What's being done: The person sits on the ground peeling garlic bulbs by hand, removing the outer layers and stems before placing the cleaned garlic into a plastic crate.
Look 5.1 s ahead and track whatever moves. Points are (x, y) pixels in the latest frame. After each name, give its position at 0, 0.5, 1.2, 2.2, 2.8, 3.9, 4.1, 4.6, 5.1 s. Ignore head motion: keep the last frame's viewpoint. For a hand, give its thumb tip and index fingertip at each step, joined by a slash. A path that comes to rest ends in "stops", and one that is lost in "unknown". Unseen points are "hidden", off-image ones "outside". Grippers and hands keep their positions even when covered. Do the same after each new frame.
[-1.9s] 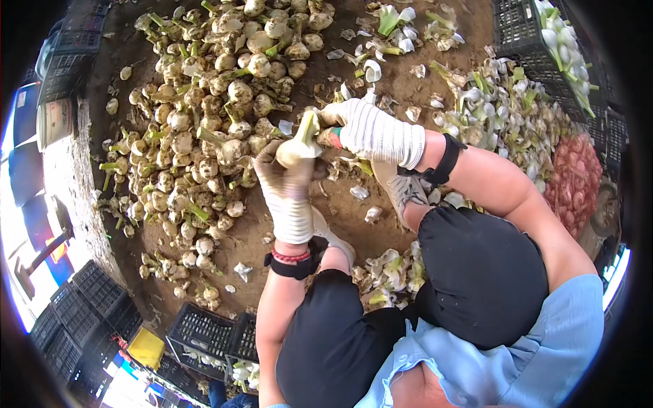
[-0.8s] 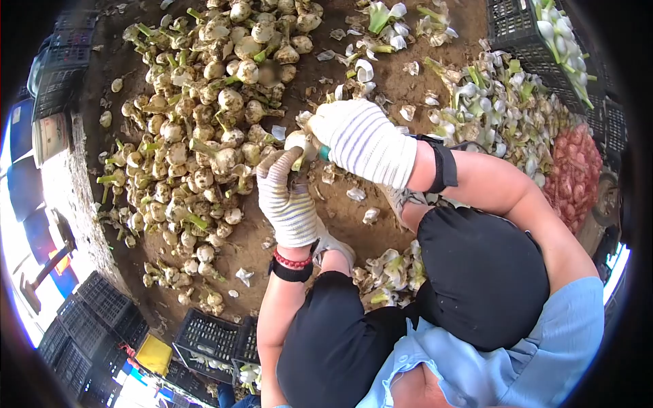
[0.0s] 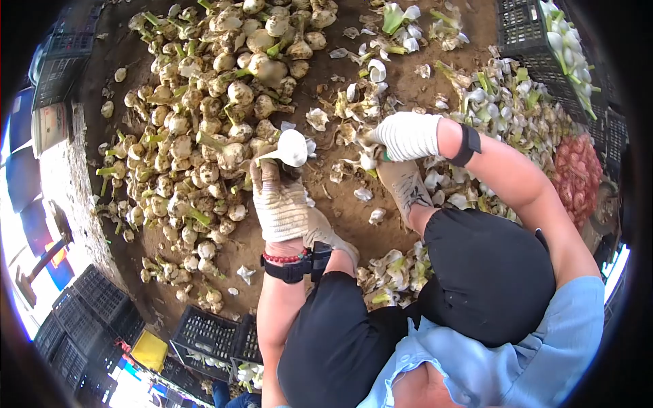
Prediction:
small knife with teal and red handle: (384, 155) (365, 149) (328, 138) (322, 133) (347, 138) (382, 133) (370, 157) (347, 162) (332, 146)
garlic bulb with thin pale stem: (291, 148) (293, 179) (280, 184) (294, 187) (297, 191) (327, 195) (325, 194) (321, 191) (313, 192)
large garlic bulb with stem: (240, 93) (216, 84) (279, 148) (294, 156) (319, 152) (331, 152) (332, 152) (325, 165) (316, 164)
left hand: (263, 164)/(266, 151) (282, 154)/(283, 150) (304, 162)/(263, 143) (319, 168)/(271, 148) (288, 163)/(278, 155) (321, 165)/(313, 157) (320, 162)/(308, 150) (334, 188)/(320, 136) (325, 178)/(297, 151)
right hand: (384, 154)/(374, 146) (240, 97)/(232, 93) (305, 146)/(288, 132) (307, 136)/(313, 130) (335, 142)/(335, 139) (378, 132)/(359, 104) (354, 152)/(333, 121) (328, 171)/(314, 151) (311, 149)/(313, 141)

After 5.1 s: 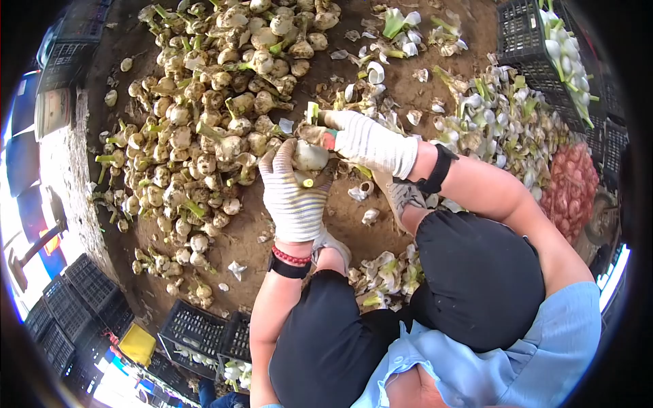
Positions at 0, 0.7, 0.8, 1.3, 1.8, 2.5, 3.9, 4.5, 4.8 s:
small knife with teal and red handle: (328, 139) (353, 146) (352, 140) (375, 120) (352, 118) (387, 168) hidden (272, 97) (309, 122)
garlic bulb with thin pale stem: (306, 182) (292, 173) (301, 186) (310, 189) (307, 186) (235, 308) hidden hidden hidden
large garlic bulb with stem: (310, 154) (316, 168) (316, 139) (316, 147) (311, 137) (219, 279) hidden hidden hidden
garlic bulb with thick green stem: hidden hidden hidden hidden hidden hidden hidden (261, 79) (272, 145)
left hand: (319, 170)/(293, 141) (302, 157)/(290, 144) (297, 162)/(285, 148) (303, 162)/(296, 157) (305, 162)/(290, 156) (219, 298)/(211, 298) (262, 243)/(266, 232) (259, 137)/(256, 121) (281, 152)/(256, 132)
right hand: (307, 140)/(310, 134) (340, 156)/(326, 148) (343, 143)/(329, 135) (372, 112)/(363, 97) (348, 109)/(349, 99) (381, 164)/(363, 149) (363, 103)/(353, 82) (275, 92)/(265, 72) (282, 127)/(278, 119)

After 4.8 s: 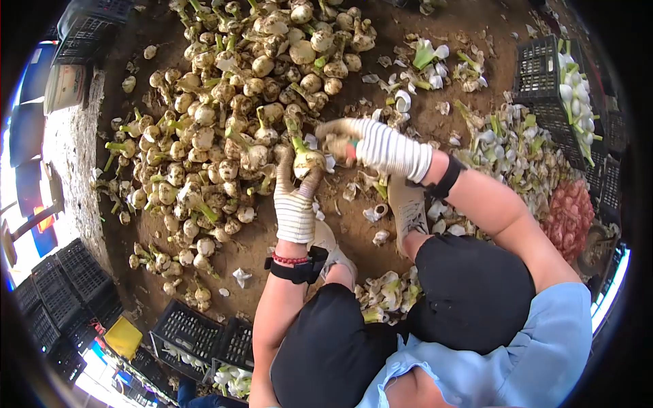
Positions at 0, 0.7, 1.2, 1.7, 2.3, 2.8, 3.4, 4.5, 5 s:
small knife with teal and red handle: (350, 147) (357, 158) (372, 170) (400, 145) (387, 168) (375, 183) (394, 141) (362, 179) (389, 141)
garlic bulb with thick green stem: (307, 162) (327, 174) (329, 179) (352, 188) (353, 186) (350, 175) (351, 175) (341, 166) (352, 172)
left hand: (317, 171)/(291, 147) (335, 186)/(303, 162) (298, 172)/(331, 166) (323, 188)/(326, 181) (339, 188)/(335, 178) (349, 196)/(340, 183) (344, 207)/(347, 200) (337, 192)/(333, 185) (336, 197)/(329, 195)
right hand: (326, 148)/(318, 138) (342, 156)/(344, 154) (358, 168)/(353, 156) (390, 141)/(382, 132) (375, 168)/(372, 155) (371, 174)/(366, 158) (390, 131)/(386, 123) (353, 173)/(362, 151) (389, 132)/(392, 129)

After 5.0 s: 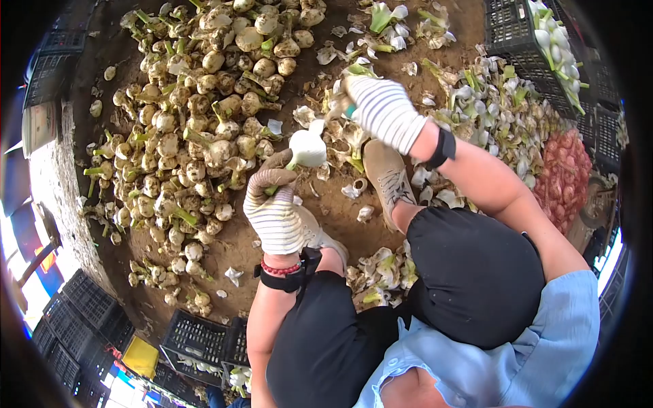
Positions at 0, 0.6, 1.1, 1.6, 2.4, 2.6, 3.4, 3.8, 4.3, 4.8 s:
small knife with teal and red handle: (349, 110) (296, 97) (259, 91) (305, 127) (318, 139) (322, 138) (336, 146) (337, 151) (369, 116) (323, 153)
garlic bulb with thick green stem: (307, 149) (246, 161) (266, 180) (256, 190) (290, 189) (279, 194) (309, 206) (309, 196) (299, 196) (293, 192)
small garlic bulb with stem: (272, 86) (272, 86) (257, 79) (271, 149) (295, 157) (287, 157) (295, 162) (309, 146) (296, 156) (293, 142)
left hand: (296, 179)/(286, 178) (208, 190)/(204, 172) (251, 152)/(251, 143) (284, 175)/(251, 156) (307, 178)/(276, 155) (305, 176)/(271, 155) (305, 178)/(276, 150) (303, 163)/(289, 150) (289, 169)/(280, 164) (303, 161)/(293, 159)
right hand: (347, 100)/(351, 97) (344, 179)/(328, 173) (260, 89)/(258, 78) (279, 131)/(267, 128) (315, 136)/(307, 116) (311, 139)/(304, 115) (327, 147)/(323, 139) (330, 150)/(322, 143) (366, 112)/(351, 95) (323, 139)/(322, 130)

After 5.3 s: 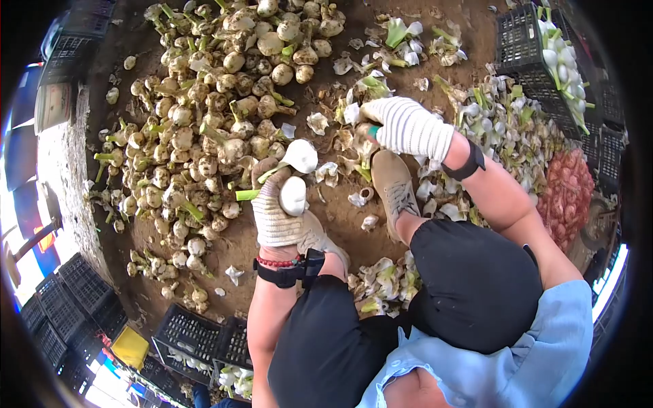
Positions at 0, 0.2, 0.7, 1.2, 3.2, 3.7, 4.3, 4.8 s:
small knife with teal and red handle: (373, 131) (375, 141) (364, 132) (352, 123) (333, 117) hidden hidden hidden
garlic bulb with thick green stem: (293, 196) (289, 186) (309, 157) (273, 140) hidden hidden hidden hidden
small garlic bulb with stem: (301, 156) (294, 144) outside hidden hidden hidden hidden hidden
bunch of loose garlic peels: (352, 117) (352, 117) (352, 117) (352, 117) (352, 117) (445, 144) (513, 173) (513, 173)
left hand: (283, 172)/(276, 158) (280, 165)/(271, 152) (291, 127)/(302, 117) (294, 157)/(261, 123) (176, 385)/(140, 373) unknown
right hand: (369, 131)/(371, 123) (370, 138)/(355, 115) outside (353, 111)/(320, 100) (332, 106)/(327, 88) unknown

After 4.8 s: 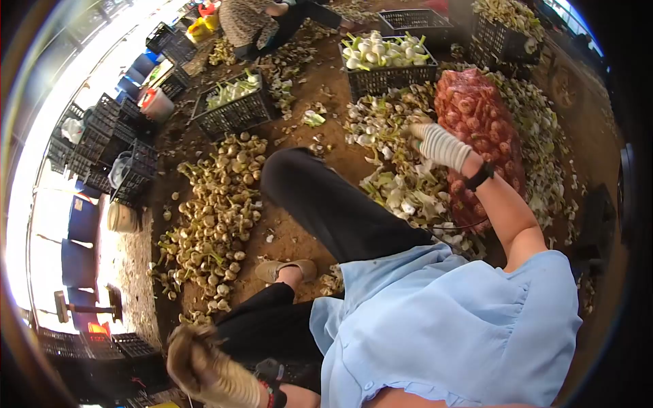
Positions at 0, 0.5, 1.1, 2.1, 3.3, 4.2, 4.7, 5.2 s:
small knife with teal and red handle: hidden (261, 212) (250, 231) (247, 253) (243, 246) (255, 242) (252, 244) (257, 240)
garlic bulb with thick dry stem: hidden hidden hidden hidden (231, 259) (246, 258) stops
left hand: (195, 349)/(175, 327) (246, 247)/(240, 239) (246, 240)/(244, 236) (248, 261)/(246, 257) (242, 259)/(224, 261) (264, 262)/(235, 264) stops
right hand: (411, 145)/(403, 140) (257, 216)/(242, 229) (239, 227)/(235, 248) (237, 248)/(237, 268) (231, 247)/(231, 243) (245, 247)/(241, 244) (242, 248)/(241, 247) (249, 248)/(244, 244)

